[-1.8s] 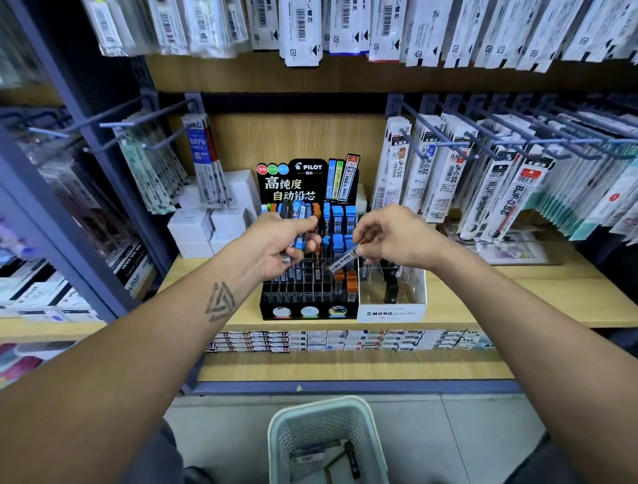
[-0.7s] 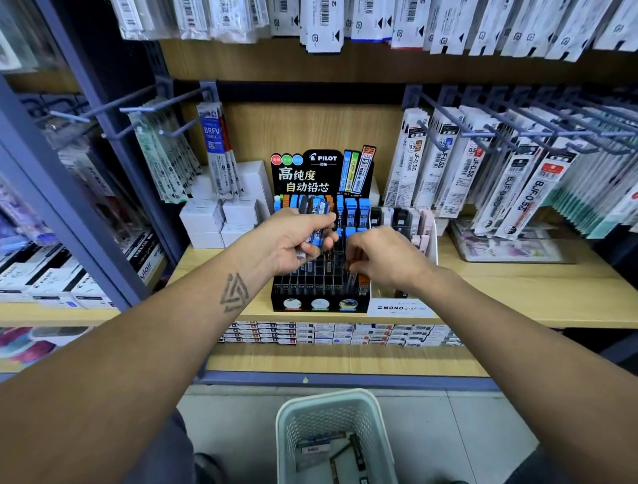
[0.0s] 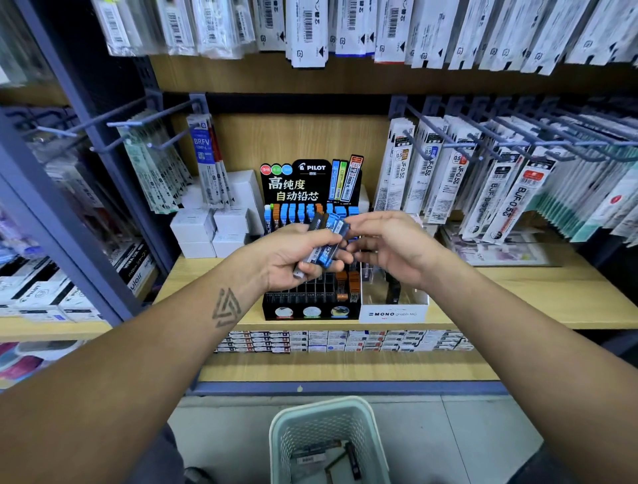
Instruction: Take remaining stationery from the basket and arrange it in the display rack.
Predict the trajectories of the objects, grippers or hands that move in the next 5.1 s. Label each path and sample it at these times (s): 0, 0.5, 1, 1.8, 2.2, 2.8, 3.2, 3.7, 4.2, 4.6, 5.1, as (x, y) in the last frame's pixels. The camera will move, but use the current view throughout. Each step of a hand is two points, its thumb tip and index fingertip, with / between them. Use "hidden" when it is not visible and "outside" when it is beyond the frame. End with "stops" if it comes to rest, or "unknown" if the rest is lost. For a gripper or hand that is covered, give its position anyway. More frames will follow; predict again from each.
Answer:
bunch of pencil lead cases: (322, 245) (322, 247) (295, 217) (273, 221) (277, 221) (285, 228) (297, 235) (290, 228) (279, 218) (281, 237) (278, 232)
blue-capped lead case: hidden (353, 242) (368, 222) (322, 223) (330, 238) (329, 247) hidden hidden hidden hidden hidden
blue-capped lead case: hidden hidden hidden hidden hidden hidden (316, 230) (328, 213) (317, 222) (312, 225) (328, 235)
left hand: (340, 242)/(345, 250) (345, 247)/(347, 254) (313, 222)/(309, 223) (289, 221)/(283, 221) (295, 221)/(290, 221) (304, 222)/(304, 234) (320, 234)/(322, 240) (312, 228)/(314, 232) (304, 226)/(297, 226) (301, 235)/(302, 234) (301, 236)/(297, 236)
right hand: (349, 234)/(343, 229) (365, 233)/(363, 224) (359, 213)/(354, 213) (342, 212)/(334, 212) (332, 227)/(327, 220) (329, 237)/(327, 237) (321, 218)/(322, 214) (323, 214)/(319, 213) (332, 218)/(328, 213) (327, 219)/(325, 211) (335, 218)/(335, 215)

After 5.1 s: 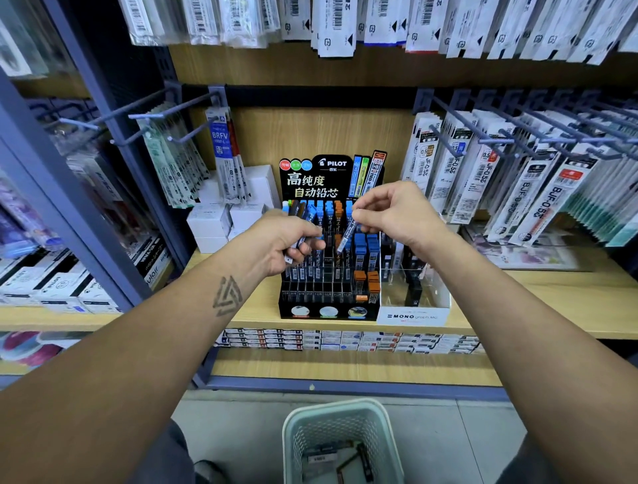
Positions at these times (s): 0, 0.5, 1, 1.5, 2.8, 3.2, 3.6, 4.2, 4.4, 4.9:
bunch of pencil lead cases: (295, 230) (303, 229) (315, 235) (312, 236) (302, 224) (304, 232) (305, 240) (287, 225) (284, 222) (290, 222)
blue-capped lead case: (348, 234) (348, 249) hidden hidden hidden hidden hidden hidden hidden hidden
blue-capped lead case: hidden hidden (332, 216) (339, 233) (345, 255) hidden hidden hidden hidden hidden
blue-capped lead case: hidden hidden hidden hidden hidden (312, 228) (339, 227) (342, 218) (346, 238) (352, 264)
left hand: (319, 234)/(315, 235) (327, 231)/(323, 231) (342, 231)/(345, 237) (336, 233)/(338, 238) (319, 226)/(320, 232) (323, 227)/(331, 235) (332, 228)/(340, 238) (311, 224)/(317, 234) (306, 219)/(312, 228) (313, 221)/(319, 233)
right hand: (355, 217)/(355, 214) (342, 240)/(343, 232) (343, 206)/(339, 210) (350, 219)/(352, 212) (335, 246)/(339, 244) (339, 228)/(343, 235) (338, 213)/(341, 215) (358, 204)/(355, 200) (358, 220)/(359, 214) (352, 249)/(350, 247)

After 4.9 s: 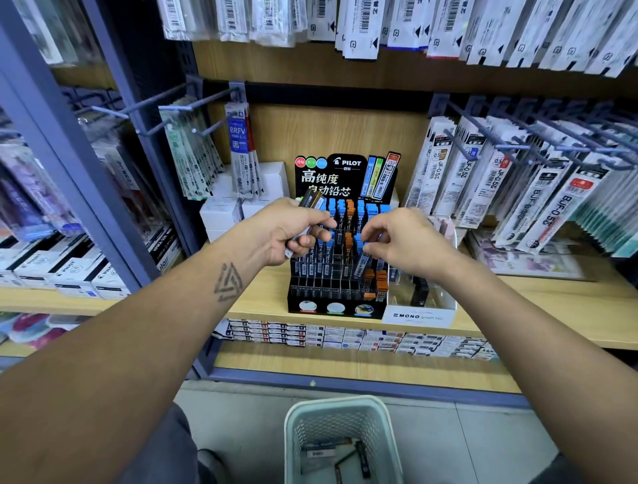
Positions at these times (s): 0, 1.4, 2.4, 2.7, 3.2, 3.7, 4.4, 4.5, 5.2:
bunch of pencil lead cases: (303, 218) (307, 217) (317, 223) (332, 244) (341, 247) (345, 239) (295, 226) (292, 224) (279, 220)
blue-capped lead case: (363, 261) (363, 266) (367, 285) (369, 293) stops
blue-capped lead case: hidden hidden hidden hidden (372, 242) (387, 224) (336, 224) (337, 222) (324, 238)
left hand: (326, 218)/(331, 230) (329, 219)/(331, 229) (339, 227)/(342, 239) (357, 251)/(360, 256) (370, 243)/(377, 256) (374, 233)/(380, 243) (323, 226)/(322, 232) (319, 222)/(320, 228) (306, 214)/(311, 221)
right hand: (363, 247)/(362, 244) (371, 246)/(369, 243) (367, 269)/(370, 269) (380, 218)/(376, 221) (391, 232)/(389, 224) (384, 225)/(386, 222) (352, 213)/(349, 206) (355, 208)/(357, 200) (328, 221)/(329, 217)

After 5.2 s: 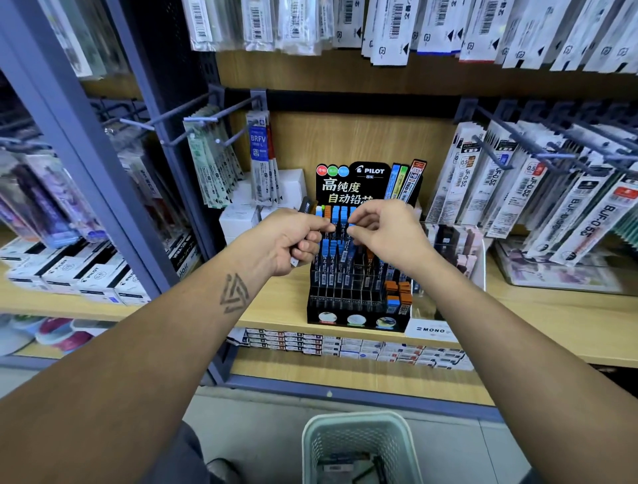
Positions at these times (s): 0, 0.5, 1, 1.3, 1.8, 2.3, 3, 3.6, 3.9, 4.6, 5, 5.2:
bunch of pencil lead cases: (300, 230) (301, 228) (313, 236) (337, 252) (331, 249) (315, 236) (310, 242) (321, 242) (336, 264) hidden hidden hidden
brown lead case: hidden hidden hidden (365, 232) (377, 229) (356, 237) (373, 257) (368, 262) hidden hidden hidden hidden
black lead case: hidden hidden hidden hidden (341, 227) (320, 215) (326, 218) (331, 221) (351, 240) (421, 221) (445, 253) (427, 264)
white lead case: hidden hidden hidden hidden hidden hidden hidden hidden hidden (364, 266) (400, 234) (397, 234)
left hand: (327, 224)/(333, 231) (327, 223)/(332, 231) (343, 241)/(349, 246) (371, 251)/(376, 256) (363, 245)/(371, 254) (349, 238)/(346, 237) (340, 233)/(339, 240) (351, 250)/(357, 252) (370, 267)/(377, 266) (398, 244)/(403, 241) (406, 232)/(416, 220) (401, 235)/(404, 233)
right hand: (350, 230)/(351, 226) (343, 233)/(343, 230) (351, 218)/(342, 221) (366, 228)/(365, 220) (380, 226)/(376, 219) (366, 237)/(368, 230) (373, 239)/(371, 232) (367, 236)/(366, 234) (360, 231)/(357, 224) (425, 228)/(422, 217) (451, 248)/(445, 241) (431, 258)/(427, 247)

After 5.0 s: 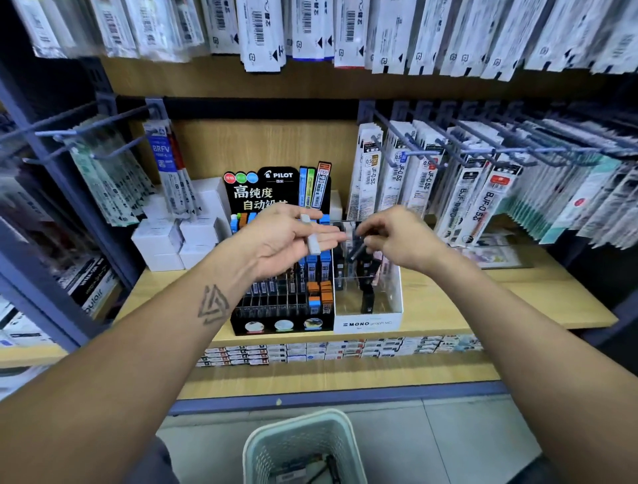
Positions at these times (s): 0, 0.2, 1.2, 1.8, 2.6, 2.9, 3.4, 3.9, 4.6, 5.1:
black lead case: (358, 250) (343, 261) (340, 258) hidden hidden hidden hidden hidden hidden hidden
white lead case: (310, 236) (308, 236) (300, 234) (339, 252) (355, 243) (356, 246) (340, 262) hidden hidden hidden
left hand: (314, 233)/(325, 220) (310, 236)/(316, 234) (305, 232)/(310, 233) (335, 274)/(342, 269) (345, 243)/(344, 215) (310, 243)/(314, 222) (305, 249)/(310, 228) (295, 270)/(311, 268) outside outside
right hand: (363, 244)/(355, 237) (347, 255)/(341, 245) (353, 240)/(342, 239) (346, 239)/(342, 230) (355, 256)/(351, 224) (355, 235)/(352, 225) (347, 261)/(348, 257) (355, 251)/(348, 250) outside outside

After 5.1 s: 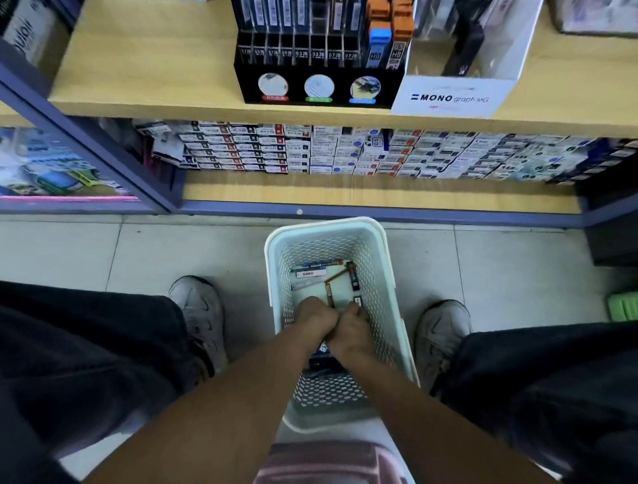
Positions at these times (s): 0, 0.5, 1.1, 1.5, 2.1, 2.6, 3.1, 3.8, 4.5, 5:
bunch of dark and blue lead cases: hidden hidden hidden hidden (326, 311) (334, 306) (333, 296) (338, 274) outside outside
left hand: (333, 312)/(327, 319) (323, 325)/(324, 325) (324, 324)/(324, 325) (325, 321)/(326, 323) (329, 325)/(332, 327) (336, 320)/(333, 316) (335, 306)/(341, 309) (356, 267)/(358, 269) (426, 8)/outside outside
right hand: (328, 330)/(348, 309) (334, 342)/(352, 312) (339, 328)/(355, 317) (334, 329)/(339, 327) (338, 332)/(327, 331) (333, 314)/(322, 320) (333, 292)/(326, 290) (338, 250)/(324, 246) outside outside

